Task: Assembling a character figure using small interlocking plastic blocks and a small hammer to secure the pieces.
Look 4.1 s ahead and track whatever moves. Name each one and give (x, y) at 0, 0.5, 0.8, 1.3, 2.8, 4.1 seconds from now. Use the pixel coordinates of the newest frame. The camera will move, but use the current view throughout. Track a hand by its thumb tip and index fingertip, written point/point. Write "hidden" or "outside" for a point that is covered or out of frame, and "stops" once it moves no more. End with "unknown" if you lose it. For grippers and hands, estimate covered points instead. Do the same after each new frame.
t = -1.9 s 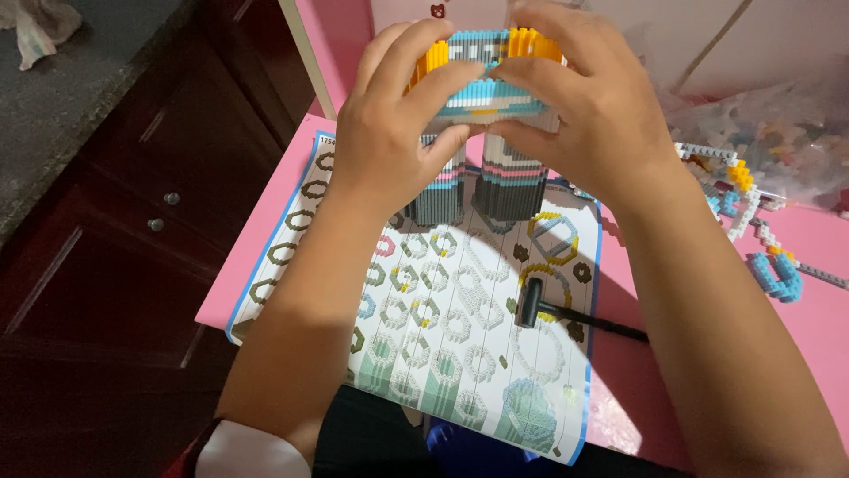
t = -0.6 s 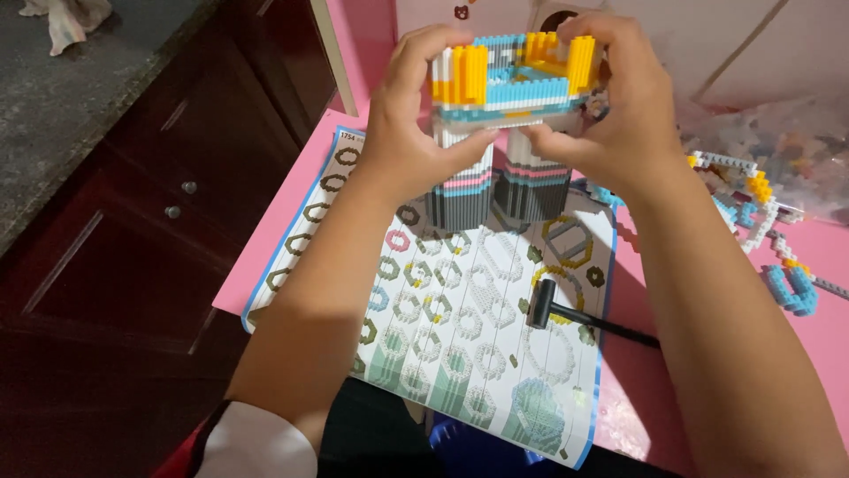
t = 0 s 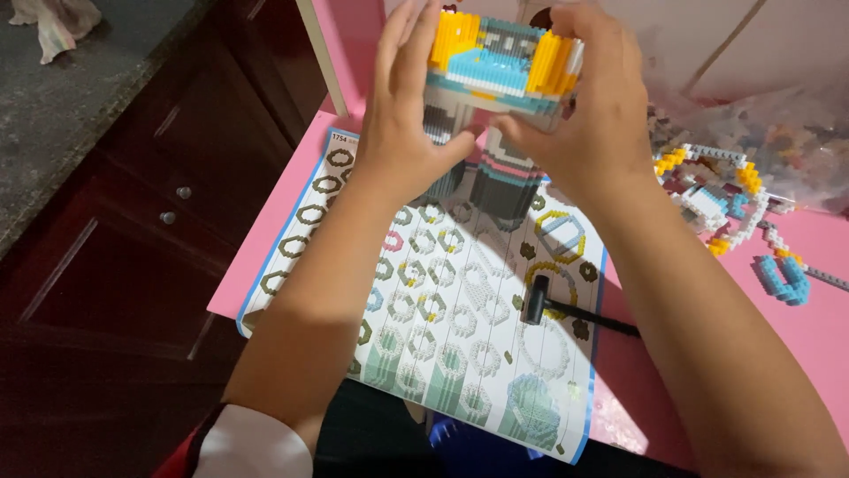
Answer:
partly built multicolored block figure: (495, 117) (496, 136) (502, 153) (492, 153) (498, 149) (463, 130)
left hand: (477, 125)/(432, 5) (469, 112)/(450, 35) (489, 141)/(436, 27) (478, 124)/(470, 51) (444, 125)/(463, 52) (429, 60)/(421, 20)
right hand: (501, 119)/(552, 19) (515, 130)/outside (525, 148)/(523, 44) (529, 182)/(524, 40) (532, 138)/(536, 22) (523, 135)/(501, 78)

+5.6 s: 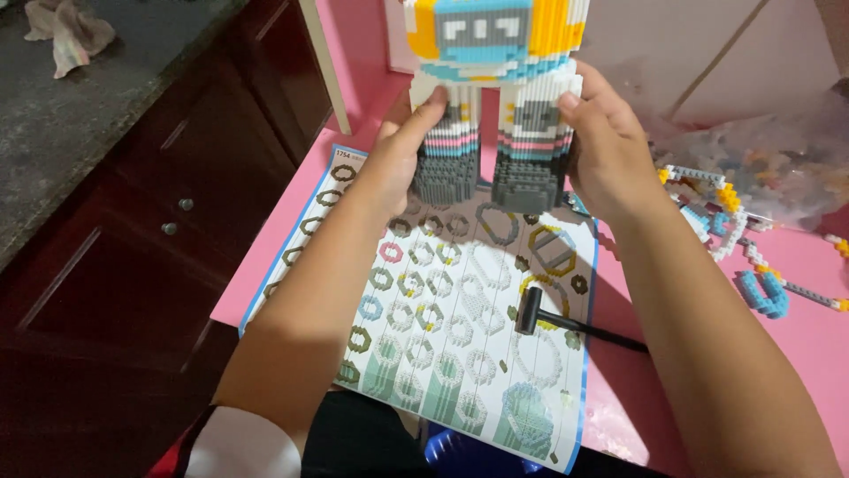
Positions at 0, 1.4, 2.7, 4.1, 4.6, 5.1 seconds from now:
partly built multicolored block figure: (494, 96) (554, 151) (507, 104) (506, 108) (509, 114) (541, 128)
left hand: (444, 90)/(418, 96) (530, 233)/(523, 150) (510, 166)/(481, 102) (509, 166)/(477, 103) (507, 163)/(483, 108) (535, 189)/(507, 119)
right hand: (563, 98)/(536, 66) (604, 112)/(580, 105) (543, 125)/(549, 108) (547, 151)/(532, 105) (686, 56)/outside (625, 98)/(575, 30)

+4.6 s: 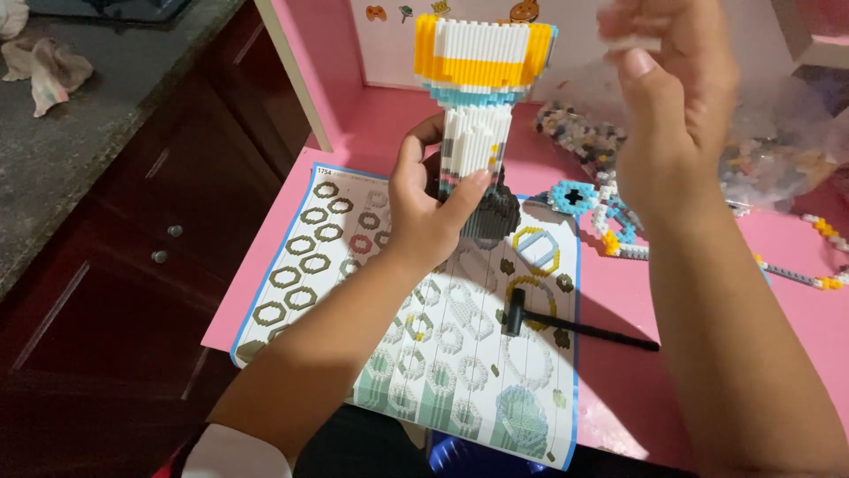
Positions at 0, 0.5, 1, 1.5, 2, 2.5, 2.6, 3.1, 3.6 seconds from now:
partly built multicolored block figure: (479, 125) (509, 137) (509, 136) (497, 125) (486, 153) (478, 161) stops
left hand: (481, 173)/(454, 120) (510, 196)/(478, 129) (510, 192)/(486, 128) (391, 158)/(470, 144) (459, 166)/(405, 107) (481, 147)/(465, 77) (480, 146)/(464, 80) (474, 140)/(466, 84) (476, 146)/(464, 83)
right hand: (635, 61)/(616, 1) (582, 105)/(529, 43) (571, 130)/(525, 40) (541, 176)/outside (506, 151)/(531, 75) (504, 154)/(521, 79) (506, 146)/(517, 70) (493, 137)/(497, 82) (495, 140)/(496, 85)

